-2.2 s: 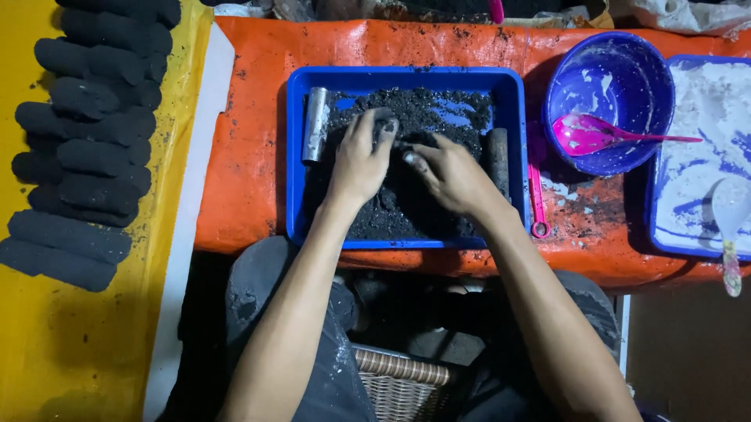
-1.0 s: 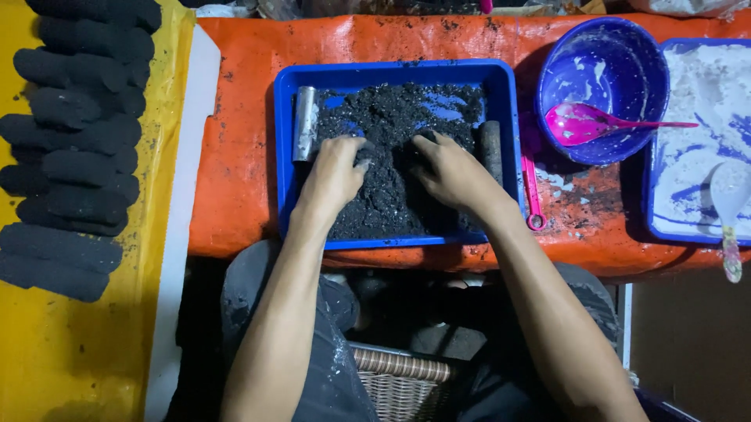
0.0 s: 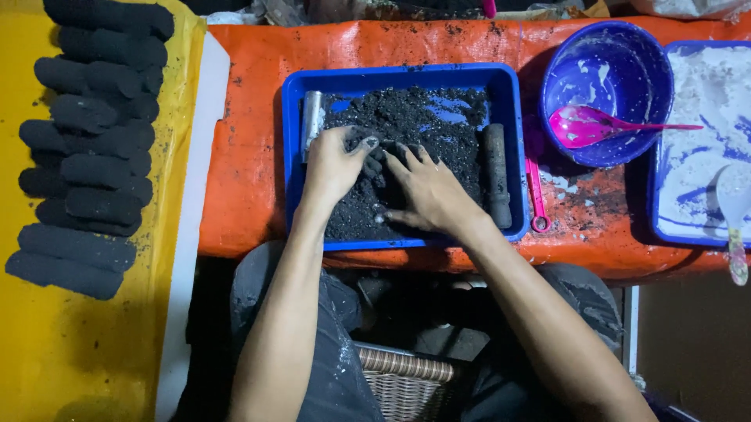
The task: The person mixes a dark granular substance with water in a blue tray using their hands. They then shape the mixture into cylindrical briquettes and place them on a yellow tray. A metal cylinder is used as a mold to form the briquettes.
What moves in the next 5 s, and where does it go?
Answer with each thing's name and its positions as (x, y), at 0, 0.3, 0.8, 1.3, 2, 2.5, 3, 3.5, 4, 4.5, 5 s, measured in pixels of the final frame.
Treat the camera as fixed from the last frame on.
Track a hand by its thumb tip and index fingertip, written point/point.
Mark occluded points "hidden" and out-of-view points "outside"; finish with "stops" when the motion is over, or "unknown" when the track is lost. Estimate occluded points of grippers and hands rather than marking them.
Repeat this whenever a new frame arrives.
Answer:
left hand: (376, 145)/(370, 137) (359, 134)/(352, 135) (356, 153)/(361, 129) (363, 169)/(364, 151) (396, 144)/(389, 127) (425, 151)/(406, 122) (436, 164)/(429, 177) (389, 151)/(383, 140) (374, 122)/(368, 121) (374, 126)/(375, 124) (382, 137)/(378, 123)
right hand: (390, 219)/(386, 158) (385, 189)/(372, 164) (410, 148)/(407, 159) (415, 146)/(416, 144) (419, 144)/(414, 139) (493, 74)/(433, 60) (436, 99)/(412, 87) (414, 150)/(421, 117) (365, 217)/(361, 179) (386, 146)/(389, 158) (401, 204)/(415, 134)

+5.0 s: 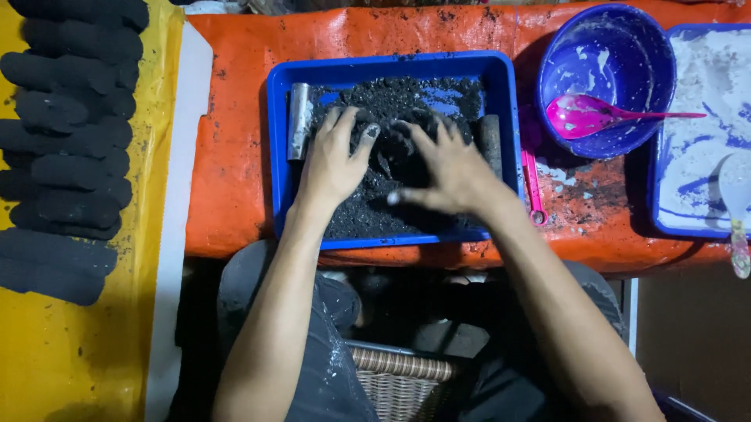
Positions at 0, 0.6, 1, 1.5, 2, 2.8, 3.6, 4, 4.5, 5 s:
left hand: (371, 130)/(367, 116) (359, 121)/(353, 103) (352, 107)/(337, 85) (352, 117)/(329, 84) (351, 106)/(327, 77) (441, 253)/(455, 201) (421, 237)/(436, 176) (414, 186)/(416, 136) (359, 124)/(340, 93) (359, 127)/(351, 103)
right hand: (392, 202)/(405, 127) (361, 157)/(370, 151) (366, 118)/(368, 91) (388, 166)/(416, 173) (363, 171)/(375, 175) (396, 145)/(400, 141) (386, 143)/(390, 141) (385, 138)/(388, 138) (366, 131)/(370, 100) (373, 125)/(379, 118)

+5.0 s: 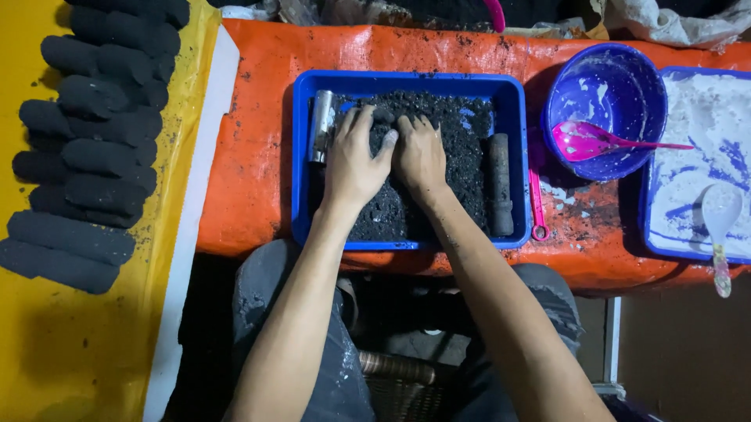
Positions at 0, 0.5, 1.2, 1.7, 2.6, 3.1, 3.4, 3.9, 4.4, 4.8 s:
black granular charcoal mixture: (404, 164) (409, 165) (408, 164) (412, 162) stops
left hand: (391, 136)/(385, 114) (412, 149)/(380, 113) (405, 149)/(399, 123) (405, 143)/(406, 154) (409, 141)/(394, 162) (416, 163)/(409, 133) (428, 226)/(430, 167) (406, 183)/(417, 153) (398, 226)/(402, 169) (380, 185)/(394, 150)
right hand: (394, 136)/(400, 130) (423, 178)/(466, 128) (413, 163)/(421, 134) (427, 139)/(424, 143) (435, 132)/(446, 156) (438, 143)/(444, 149) (447, 149)/(454, 120) (451, 198)/(456, 147) (444, 195)/(443, 154) (436, 189)/(441, 147)

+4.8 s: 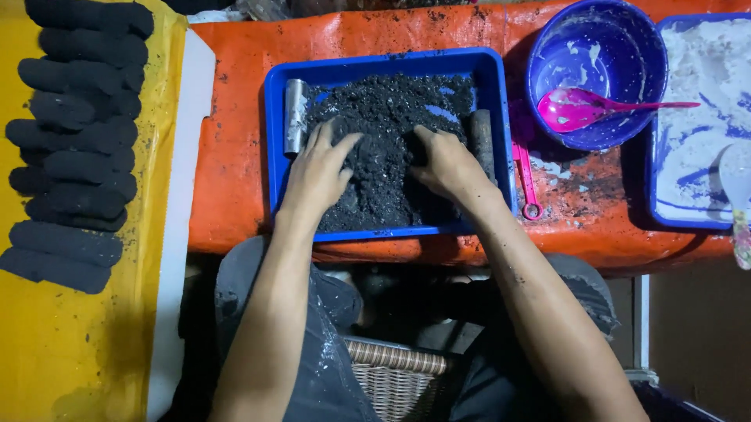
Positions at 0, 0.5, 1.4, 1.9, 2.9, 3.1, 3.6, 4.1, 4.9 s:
left hand: (349, 174)/(359, 137) (348, 206)/(358, 149) (365, 191)/(366, 141) (358, 208)/(362, 147) (364, 194)/(366, 147) (364, 195)/(367, 146) (356, 190)/(366, 147) (331, 226)/(324, 174) (328, 216)/(324, 171)
right hand: (409, 173)/(412, 130) (407, 170)/(414, 133) (408, 169)/(415, 132) (409, 168)/(414, 135) (412, 170)/(414, 136) (407, 167)/(414, 138) (407, 168)/(414, 139) (419, 154)/(425, 110) (413, 152)/(418, 111)

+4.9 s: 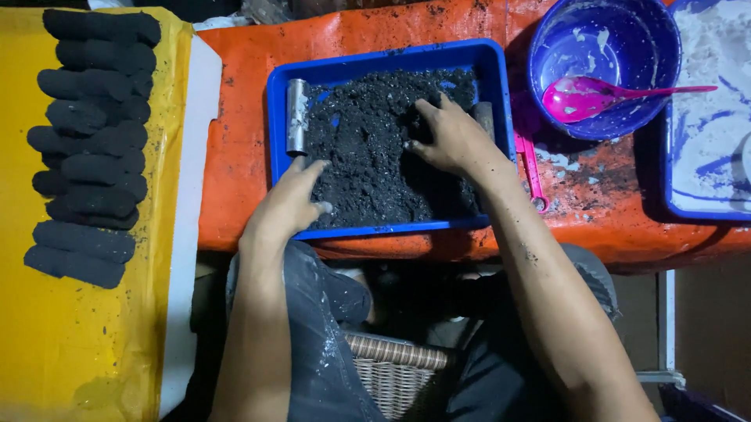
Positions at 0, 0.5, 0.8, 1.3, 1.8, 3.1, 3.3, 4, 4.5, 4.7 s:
left hand: (325, 210)/(321, 166) (332, 218)/(326, 164) (332, 211)/(332, 160) (344, 198)/(346, 161) (372, 148)/(366, 141) (355, 134)/(349, 109) (350, 138)/(346, 114) (359, 133)/(357, 111) (367, 135)/(362, 125) (365, 124)/(357, 117)
right hand: (409, 144)/(414, 103) (408, 144)/(414, 105) (405, 146)/(413, 108) (413, 145)/(417, 103) (413, 139)/(411, 106) (395, 129)/(393, 90) (397, 132)/(390, 101) (395, 136)/(379, 111) (401, 143)/(391, 131) (389, 138)/(398, 144)

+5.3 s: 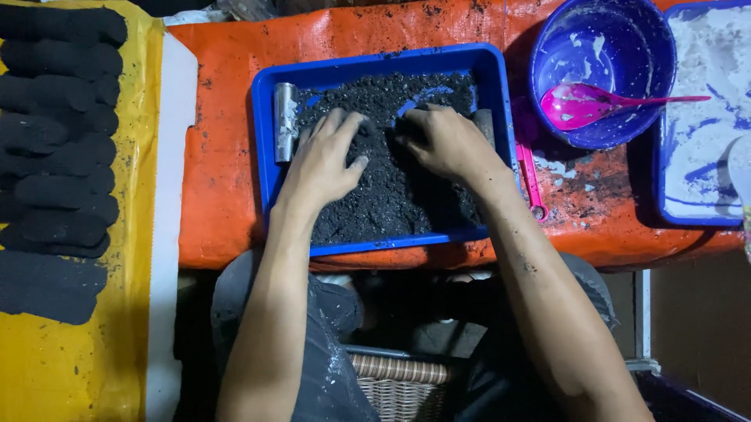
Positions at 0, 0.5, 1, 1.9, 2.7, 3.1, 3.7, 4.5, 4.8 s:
left hand: (365, 162)/(364, 122) (376, 154)/(382, 138) (360, 121)/(358, 92) (363, 133)/(349, 109) (359, 123)/(359, 114) (351, 118)/(352, 111) (358, 123)/(358, 112) stops
right hand: (409, 142)/(405, 126) (408, 138)/(406, 129) (401, 121)/(400, 128) (359, 197)/(397, 111) (382, 136)/(388, 153) (379, 133)/(396, 86) (395, 108)/(400, 132) (398, 111)/(399, 132) (414, 123)/(418, 126)

